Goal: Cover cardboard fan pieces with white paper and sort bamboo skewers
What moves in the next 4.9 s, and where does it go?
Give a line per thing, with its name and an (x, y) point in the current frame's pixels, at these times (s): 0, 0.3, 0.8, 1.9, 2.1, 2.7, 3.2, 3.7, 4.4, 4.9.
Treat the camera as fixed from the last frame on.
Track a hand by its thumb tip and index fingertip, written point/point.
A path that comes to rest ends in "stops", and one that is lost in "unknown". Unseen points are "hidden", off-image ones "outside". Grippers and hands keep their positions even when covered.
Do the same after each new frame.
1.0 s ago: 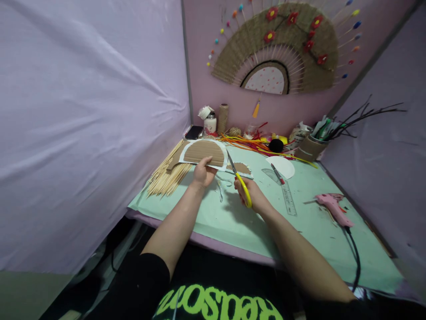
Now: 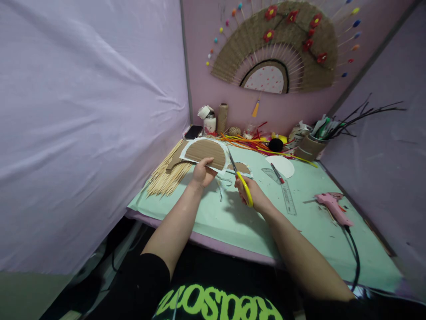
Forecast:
large cardboard semicircle with white paper: (205, 153) (205, 153) (204, 153) (207, 154) (207, 154) (206, 154) (223, 166) (222, 175) (234, 173) (234, 175)
scissors with yellow and red handles: (240, 177) (239, 176) (239, 177) (242, 177) (241, 177) (243, 176) (256, 170) (251, 172) (266, 164) (269, 168)
left hand: (213, 158)/(215, 149) (213, 158)/(214, 149) (211, 158)/(212, 149) (213, 160)/(215, 154) (213, 160)/(214, 155) (212, 161)/(213, 155) (228, 167)/(231, 164) (216, 163)/(222, 153) (211, 151)/(225, 154) (229, 173)/(230, 167)
right hand: (232, 179)/(237, 187) (231, 180)/(238, 188) (231, 182)/(238, 188) (233, 179)/(240, 187) (233, 180)/(241, 187) (235, 179)/(244, 187) (238, 174)/(247, 173) (233, 180)/(242, 177) (249, 173)/(257, 171) (265, 176)/(268, 173)

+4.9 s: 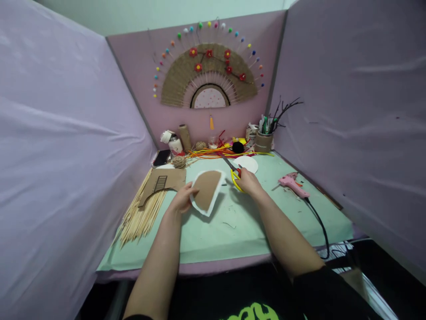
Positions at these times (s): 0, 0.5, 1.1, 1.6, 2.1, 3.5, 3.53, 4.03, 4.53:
large cardboard semicircle with white paper: (206, 190) (187, 176) (195, 177) (198, 180) (207, 187) (209, 190) (209, 190) (207, 188) (205, 186)
scissors with yellow and red handles: (234, 173) (233, 183) (228, 189) stops
pink hot glue gun: (292, 184) (292, 184) (289, 179) (289, 176) (237, 180) (235, 184) (235, 184) (234, 187) (229, 188)
left hand: (201, 190)/(201, 184) (186, 182)/(184, 173) (194, 183)/(190, 171) (196, 184)/(193, 176) (204, 190)/(204, 179) (207, 192)/(207, 180) (207, 192)/(207, 180) (206, 190)/(205, 179) (204, 188)/(202, 178)
right hand: (235, 180)/(237, 177) (236, 187)/(236, 182) (279, 178)/(286, 178) (286, 177)/(292, 177) (237, 187)/(230, 188) (235, 192)/(230, 194) (235, 192)/(230, 194) (234, 194)/(229, 196) (231, 197)/(226, 193)

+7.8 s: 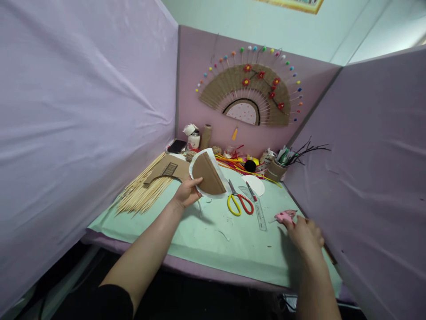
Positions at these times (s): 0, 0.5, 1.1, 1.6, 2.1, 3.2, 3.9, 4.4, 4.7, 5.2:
large cardboard semicircle with white paper: (207, 174) (218, 186) (222, 194) (221, 193) (224, 194) (216, 184) (211, 180) stops
left hand: (203, 179)/(205, 168) (210, 191)/(215, 182) (218, 196)/(223, 189) (220, 195)/(223, 188) (224, 196)/(227, 186) (217, 186)/(215, 176) (213, 182)/(210, 173) (209, 179)/(205, 169) (209, 179)/(204, 169) (211, 180)/(209, 172)
right hand: (284, 215)/(290, 218) (221, 171)/(212, 179) (235, 173)/(223, 169) (244, 171)/(227, 174) (237, 174)/(233, 187) (225, 180)/(231, 190) (221, 183)/(225, 193) (223, 183)/(223, 191) (224, 182)/(225, 193) (231, 176)/(224, 188)

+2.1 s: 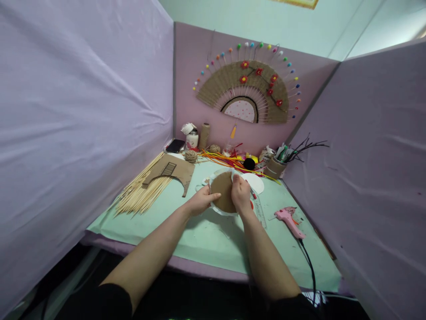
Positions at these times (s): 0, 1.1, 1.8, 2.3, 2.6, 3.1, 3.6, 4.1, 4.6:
large cardboard semicircle with white paper: (223, 193) (215, 183) (210, 179) (207, 177) (207, 176) (209, 177) (219, 190) (223, 197) (223, 196)
left hand: (223, 195)/(226, 185) (216, 185)/(215, 175) (212, 181)/(209, 172) (208, 178)/(204, 169) (208, 178)/(203, 168) (210, 180)/(208, 171) (220, 193)/(220, 182) (224, 200)/(225, 185) (224, 198)/(224, 185)
right hand: (236, 172)/(232, 186) (224, 178)/(231, 189) (221, 182)/(225, 192) (222, 182)/(222, 190) (223, 181)/(224, 192) (230, 175)/(223, 186) (228, 177)/(228, 184) (235, 174)/(232, 183) (233, 175)/(232, 185)

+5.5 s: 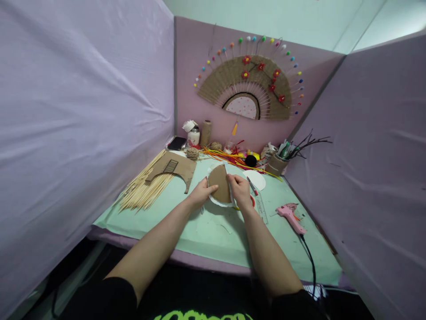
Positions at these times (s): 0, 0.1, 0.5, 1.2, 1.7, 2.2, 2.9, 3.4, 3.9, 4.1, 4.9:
large cardboard semicircle with white paper: (220, 185) (218, 182) (214, 177) (213, 176) (209, 172) (205, 170) (189, 166) (176, 164) stops
scissors with yellow and red handles: (240, 200) (240, 200) (240, 200) (240, 200) (240, 200) (240, 200) (239, 191) (223, 185) (212, 188) stops
left hand: (221, 186)/(219, 177) (219, 183)/(217, 174) (215, 179)/(212, 171) (214, 178)/(211, 170) (210, 175)/(206, 166) (205, 171)/(201, 163) (188, 166)/(184, 160) (173, 164)/(170, 160) (173, 166)/(170, 162) stops
right hand: (229, 174)/(229, 182) (231, 173)/(229, 183) (227, 175)/(226, 184) (225, 176)/(227, 186) (224, 177)/(224, 186) (226, 178)/(226, 186) (239, 196)/(242, 197) (225, 188)/(228, 182) (219, 191)/(220, 186) stops

